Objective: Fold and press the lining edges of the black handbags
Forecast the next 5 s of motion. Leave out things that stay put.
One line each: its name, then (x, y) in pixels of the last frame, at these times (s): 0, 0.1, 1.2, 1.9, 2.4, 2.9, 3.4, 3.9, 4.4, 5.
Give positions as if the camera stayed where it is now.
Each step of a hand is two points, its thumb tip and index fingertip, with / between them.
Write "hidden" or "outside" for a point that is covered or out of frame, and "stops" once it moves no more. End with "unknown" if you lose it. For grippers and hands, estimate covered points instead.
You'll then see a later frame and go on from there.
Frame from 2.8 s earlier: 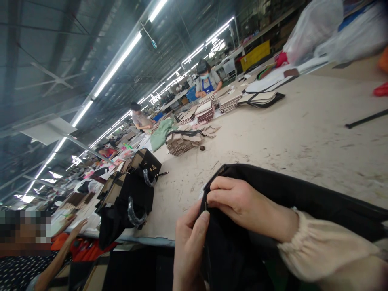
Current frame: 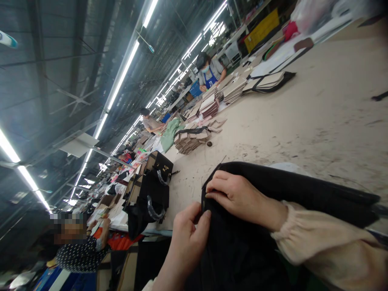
left hand: (208, 212)/(202, 228) (208, 213)/(201, 228) (204, 202)/(199, 218) (204, 203)/(196, 217) (207, 205)/(200, 219) (212, 209)/(203, 218) (207, 204)/(199, 222) unknown
right hand: (209, 194)/(208, 195) (208, 194)/(207, 196) (212, 189)/(204, 178) (209, 192)/(204, 190) (209, 192)/(209, 194) stops

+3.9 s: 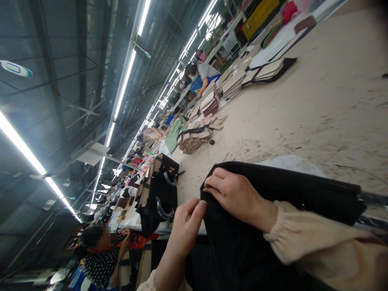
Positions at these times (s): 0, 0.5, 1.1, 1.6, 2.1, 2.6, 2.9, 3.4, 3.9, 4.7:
black handbag with black lining: (244, 241) (243, 241) (241, 239) (243, 238) (241, 235) (241, 236) (241, 236) (242, 238) (240, 236) (242, 231)
right hand: (208, 188)/(209, 190) (208, 188)/(209, 191) (211, 189)/(211, 191) (209, 187)/(211, 188) (212, 193)/(204, 191) (212, 194)/(210, 199) (212, 195)/(211, 201) (207, 194)/(210, 198) (209, 186)/(206, 183) (210, 180)/(211, 182)

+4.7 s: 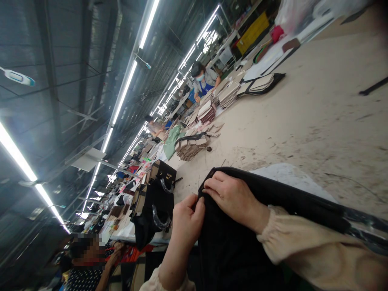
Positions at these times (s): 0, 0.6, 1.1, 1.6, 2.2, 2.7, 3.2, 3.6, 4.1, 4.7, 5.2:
black handbag with black lining: (238, 241) (237, 239) (228, 220) (244, 207) (242, 207) (245, 203) (246, 199) (248, 200) (247, 207) (258, 209) (260, 211)
left hand: (202, 199)/(196, 214) (201, 196)/(195, 211) (199, 189)/(204, 188) (204, 186)/(205, 196) (205, 183)/(205, 191) (216, 176)/(210, 165) (223, 169)/(218, 166) (224, 165)/(225, 168) (232, 165)/(234, 168) (236, 169)/(236, 174) (233, 173)/(234, 181)
right hand: (206, 189)/(207, 190) (211, 190)/(203, 169) (244, 194)/(227, 171) (276, 171)/(278, 168) (280, 173)/(274, 170) (283, 170)/(280, 172) (278, 166)/(274, 168) (280, 159)/(278, 161) (255, 168)/(258, 167) (234, 162)/(249, 170) (236, 160)/(250, 167)

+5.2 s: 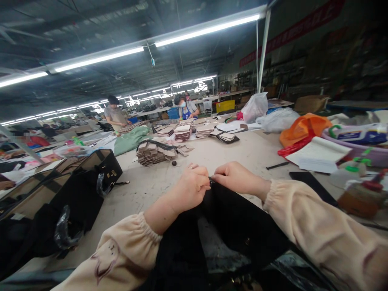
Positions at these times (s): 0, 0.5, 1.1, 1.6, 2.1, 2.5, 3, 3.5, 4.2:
black handbag with black lining: (221, 221) (222, 219) (221, 215) (214, 213) (214, 210) stops
left hand: (210, 185)/(208, 193) (206, 180)/(207, 183) (211, 179)/(208, 183) (209, 177)/(206, 181) (208, 177)/(205, 180) (214, 180)/(214, 180) (209, 175)/(207, 179) stops
right hand: (215, 176)/(221, 185) (221, 186)/(235, 196) (245, 186)/(250, 188) (223, 182)/(226, 182) (224, 178)/(227, 185) (224, 187)/(225, 174) (238, 184)/(246, 193) (224, 183)/(225, 183) (225, 179)/(228, 186)

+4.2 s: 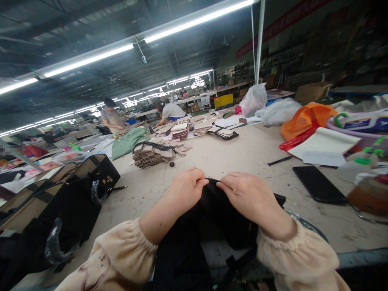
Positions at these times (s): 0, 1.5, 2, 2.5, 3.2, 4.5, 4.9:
left hand: (206, 181)/(203, 185) (210, 183)/(211, 189) (205, 177)/(205, 181) (203, 175)/(203, 180) (205, 181)/(206, 175) (207, 180)/(212, 181) (198, 182)/(197, 175)
right hand: (221, 183)/(225, 189) (238, 183)/(245, 191) (236, 186)/(242, 193) (235, 184)/(240, 191) (218, 179)/(220, 186) (213, 180)/(214, 182) (212, 178)/(213, 181)

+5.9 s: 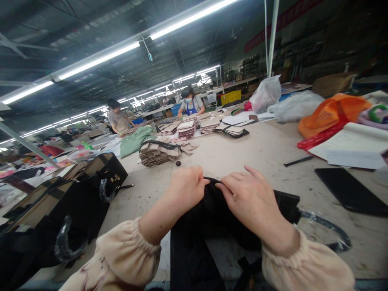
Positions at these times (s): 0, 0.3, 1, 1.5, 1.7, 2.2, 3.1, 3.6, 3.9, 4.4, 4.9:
black handbag with black lining: (218, 223) (218, 224) (218, 221) (217, 220) (216, 221) (216, 223) (222, 227) (222, 229) (221, 230) stops
left hand: (207, 180)/(200, 185) (207, 179)/(201, 185) (207, 179)/(202, 182) (205, 190)/(196, 190) (201, 189)/(198, 190) (197, 199)/(197, 197) (209, 189)/(198, 198) (207, 185)/(203, 195) (207, 188)/(206, 193) (205, 185)/(210, 188) (205, 189)/(206, 179)
right hand: (221, 184)/(223, 189) (218, 184)/(220, 188) (218, 181)/(218, 184) (219, 181)/(220, 187) (220, 180)/(220, 187) (220, 180)/(222, 188) (218, 182)/(219, 189) (217, 183)/(218, 189) (217, 183)/(215, 184) (217, 185)/(215, 189) (218, 184)/(217, 188)

